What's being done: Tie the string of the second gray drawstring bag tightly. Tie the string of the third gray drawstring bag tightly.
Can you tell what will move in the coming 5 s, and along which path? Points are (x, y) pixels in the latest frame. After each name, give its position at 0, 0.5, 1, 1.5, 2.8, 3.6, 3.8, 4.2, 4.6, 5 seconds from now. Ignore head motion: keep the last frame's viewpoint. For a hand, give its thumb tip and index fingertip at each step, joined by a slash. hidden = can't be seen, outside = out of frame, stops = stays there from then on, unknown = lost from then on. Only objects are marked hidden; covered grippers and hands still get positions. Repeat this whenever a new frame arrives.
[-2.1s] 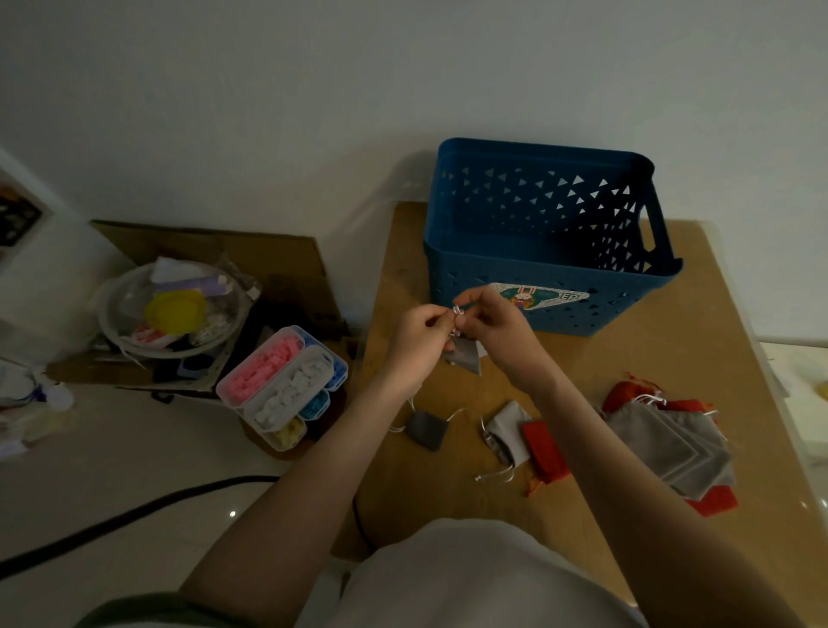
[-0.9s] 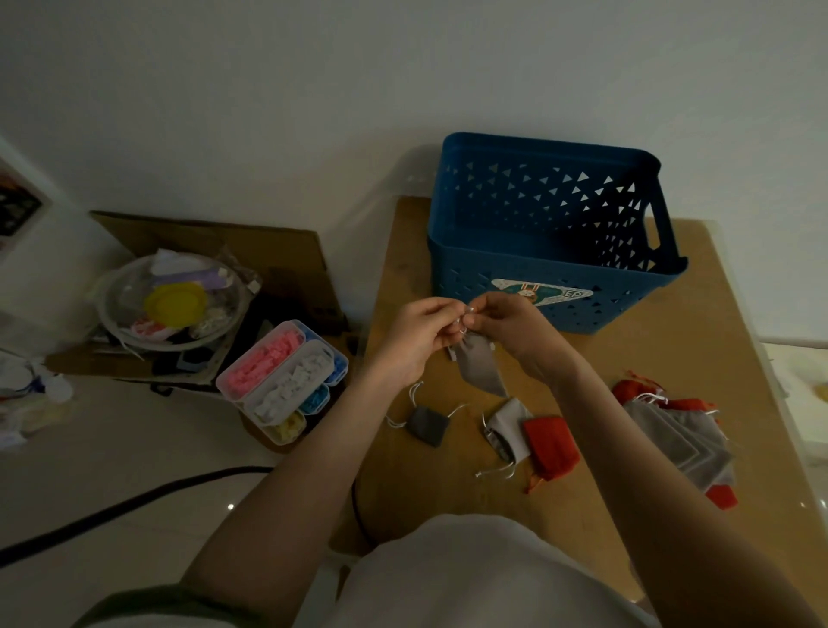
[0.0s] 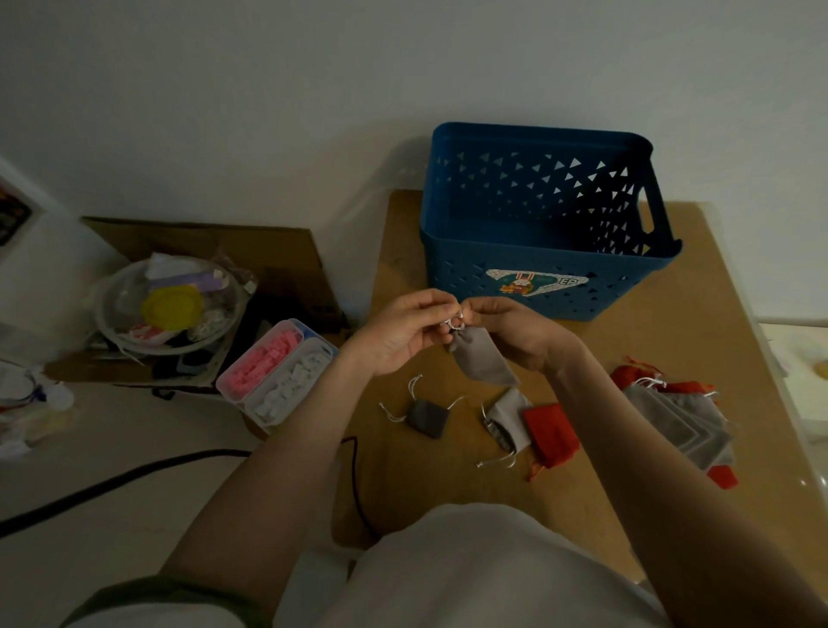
gray drawstring bag: (481, 355) (481, 361) (471, 366) (467, 357) (463, 349) (475, 343) (462, 337) stops
gray drawstring bag: (510, 420) (510, 420) (510, 420) (510, 420) (510, 420) (510, 420) (510, 420) (510, 420) (517, 436) (485, 391)
left hand: (455, 310)/(461, 306) (459, 325)/(456, 321) (463, 316)/(462, 303) (466, 339)/(471, 325) (453, 329)/(452, 332) (457, 322)/(459, 328) (444, 310)/(446, 316) (450, 329)/(433, 310) (450, 349)/(442, 336) (473, 376)/(472, 375)
right hand: (456, 320)/(451, 329) (455, 319)/(455, 331) (459, 313)/(463, 333) (471, 324)/(465, 333) (474, 330)/(467, 337) (469, 319)/(470, 322) (474, 334)/(472, 324) (490, 345)/(490, 331) (501, 421)/(505, 401) (484, 368)/(487, 364)

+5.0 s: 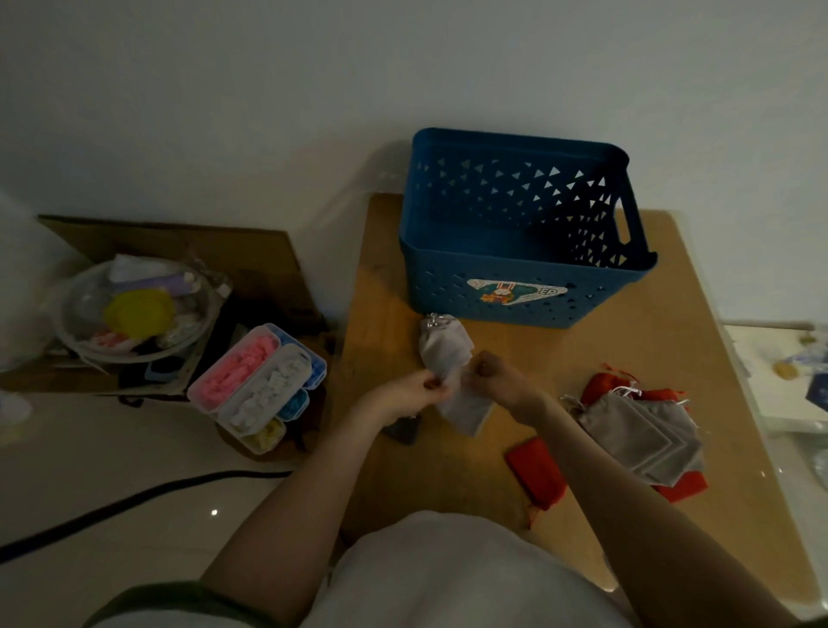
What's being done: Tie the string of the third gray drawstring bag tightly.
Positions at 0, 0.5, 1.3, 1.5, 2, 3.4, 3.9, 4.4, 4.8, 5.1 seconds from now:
gray drawstring bag: (466, 404) (456, 378) (439, 336) (437, 340) (441, 355) (439, 368) (433, 373) (442, 381) stops
left hand: (454, 389)/(453, 386) (426, 345)/(431, 368) (416, 319)/(427, 326) (419, 323)/(434, 326) (419, 334)/(424, 297) (422, 317)/(436, 328) (417, 317)/(433, 326) (425, 325)/(429, 338) (411, 325)/(419, 338) (422, 319)/(407, 318)
right hand: (464, 379)/(467, 376) (460, 341)/(446, 352) (432, 351)/(442, 321) (436, 343)/(437, 337) (462, 342)/(453, 345) (471, 336)/(476, 322) (459, 354)/(457, 354) (482, 330)/(474, 336) (500, 324)/(492, 326) (471, 342)/(458, 351)

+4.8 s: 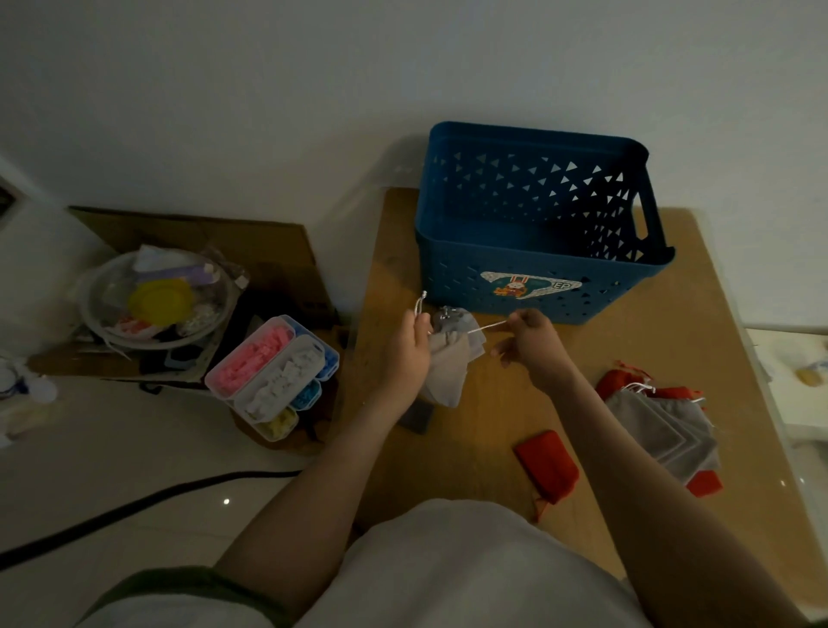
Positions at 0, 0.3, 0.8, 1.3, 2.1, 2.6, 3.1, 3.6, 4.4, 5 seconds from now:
gray drawstring bag: (446, 369) (449, 368) (441, 369) (438, 357) (439, 361) (424, 372) (430, 375) (440, 373) (448, 385) (454, 391)
left hand: (425, 314)/(432, 326) (435, 308)/(421, 308) (432, 316)/(420, 314) (420, 306)/(433, 320) (415, 311)/(430, 326) (404, 319)/(419, 336) (404, 339)/(414, 348) (416, 339)/(430, 347) (443, 345)/(452, 350) (476, 358)/(468, 364)
right hand: (513, 316)/(505, 318) (483, 333)/(470, 342) (512, 331)/(507, 326) (479, 328)/(463, 378) (460, 318)/(441, 319) (461, 328)/(450, 336) (488, 321)/(473, 329) (487, 328)/(473, 342) (435, 313)/(423, 330) (458, 314)/(449, 330)

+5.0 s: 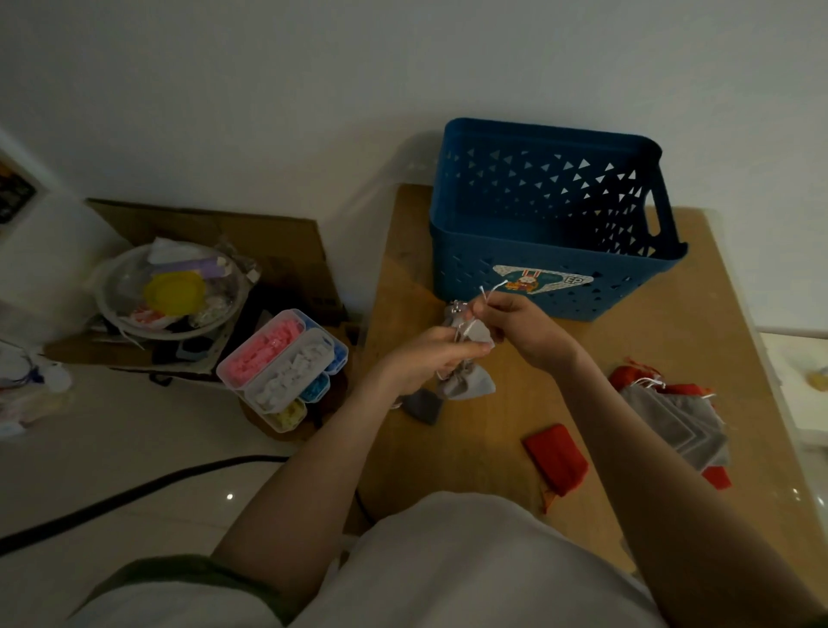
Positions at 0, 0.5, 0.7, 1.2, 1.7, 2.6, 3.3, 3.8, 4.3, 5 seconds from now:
gray drawstring bag: (467, 379) (452, 371) (451, 369) (441, 370) (453, 384) (454, 377) (464, 331) (447, 368) (456, 360) (465, 345)
left hand: (489, 347)/(481, 353) (465, 322)/(475, 353) (441, 317)/(450, 341) (439, 320)/(450, 339) (426, 312)/(438, 326) (450, 314)/(442, 310) (410, 302)/(424, 326) (447, 297)/(449, 319) (436, 288)/(440, 294) (457, 310)/(462, 314)
right hand: (471, 304)/(463, 319) (453, 305)/(438, 315) (454, 324)/(439, 320) (451, 309)/(449, 315) (439, 346)/(434, 332) (455, 322)/(435, 318) (517, 308)/(507, 314) (449, 323)/(442, 318) (449, 313)/(450, 317) (468, 294)/(461, 303)

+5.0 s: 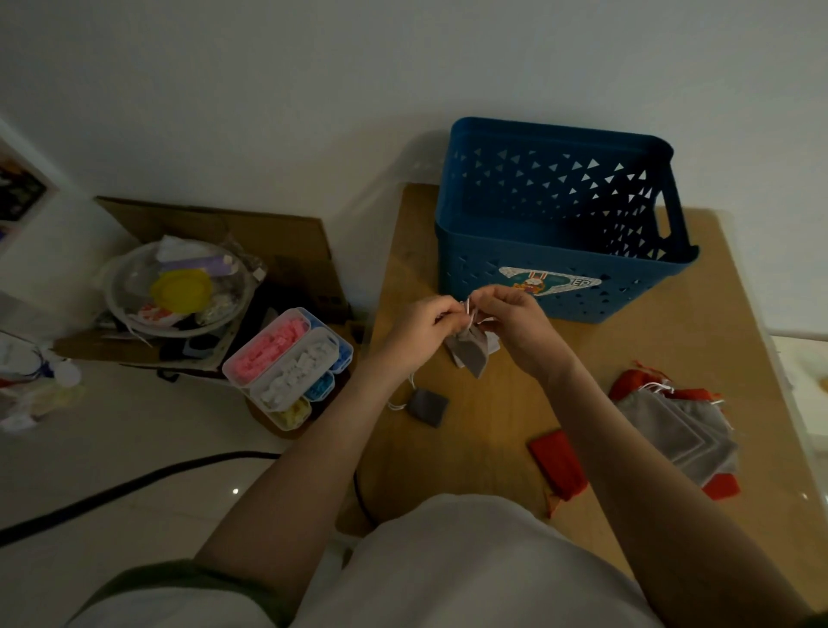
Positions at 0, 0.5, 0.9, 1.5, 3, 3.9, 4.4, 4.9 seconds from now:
gray drawstring bag: (470, 348) (482, 341) (465, 308) (467, 319) (467, 349) (456, 361) (451, 362) (454, 350)
left hand: (462, 312)/(467, 317) (469, 306)/(466, 317) (438, 288)/(451, 299) (432, 288)/(433, 302) (464, 295)/(468, 314) (462, 297)/(470, 312) (452, 295)/(461, 310) (466, 300)/(465, 308)
right hand: (473, 297)/(466, 305) (475, 294)/(468, 307) (489, 297)/(486, 295) (484, 301)/(486, 277) (490, 292)/(482, 292) (490, 299)/(488, 320) (462, 319)/(457, 313) (463, 313)/(461, 302)

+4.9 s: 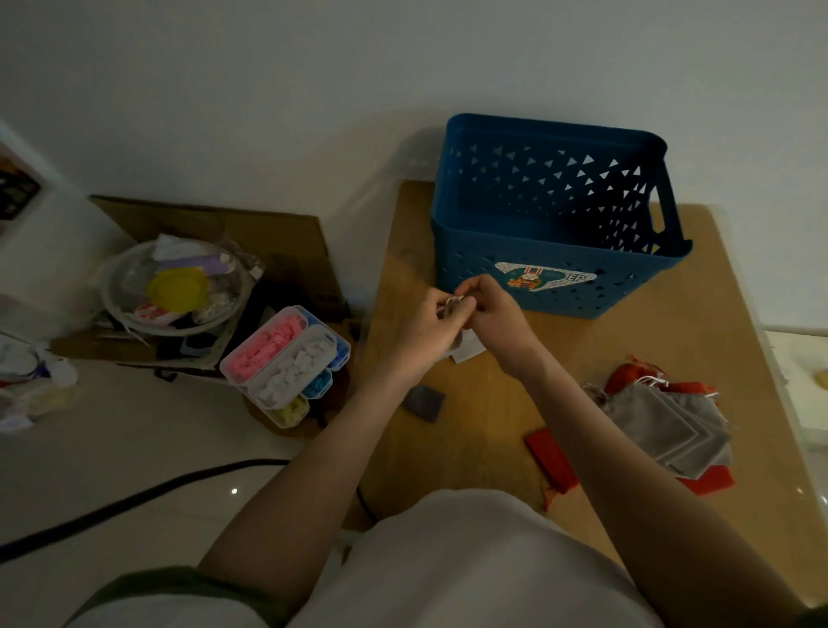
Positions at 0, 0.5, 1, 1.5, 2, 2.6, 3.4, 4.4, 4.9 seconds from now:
gray drawstring bag: (450, 344) (448, 349) (455, 350) (464, 358) (462, 360) (457, 357) (448, 350) (461, 346) (475, 335)
left hand: (462, 294)/(462, 302) (452, 299)/(461, 308) (452, 293)/(461, 305) (459, 310)/(461, 310) (459, 314)/(459, 316) (470, 294)/(468, 291) (463, 303)/(463, 294) (463, 298)/(463, 307) (443, 307)/(450, 311)
right hand: (459, 308)/(457, 296) (461, 304)/(466, 296) (454, 311)/(455, 321) (457, 313)/(449, 324) (460, 316)/(449, 326) (472, 298)/(466, 322) (465, 318)/(466, 325) (472, 306)/(473, 311) (483, 313)/(481, 318)

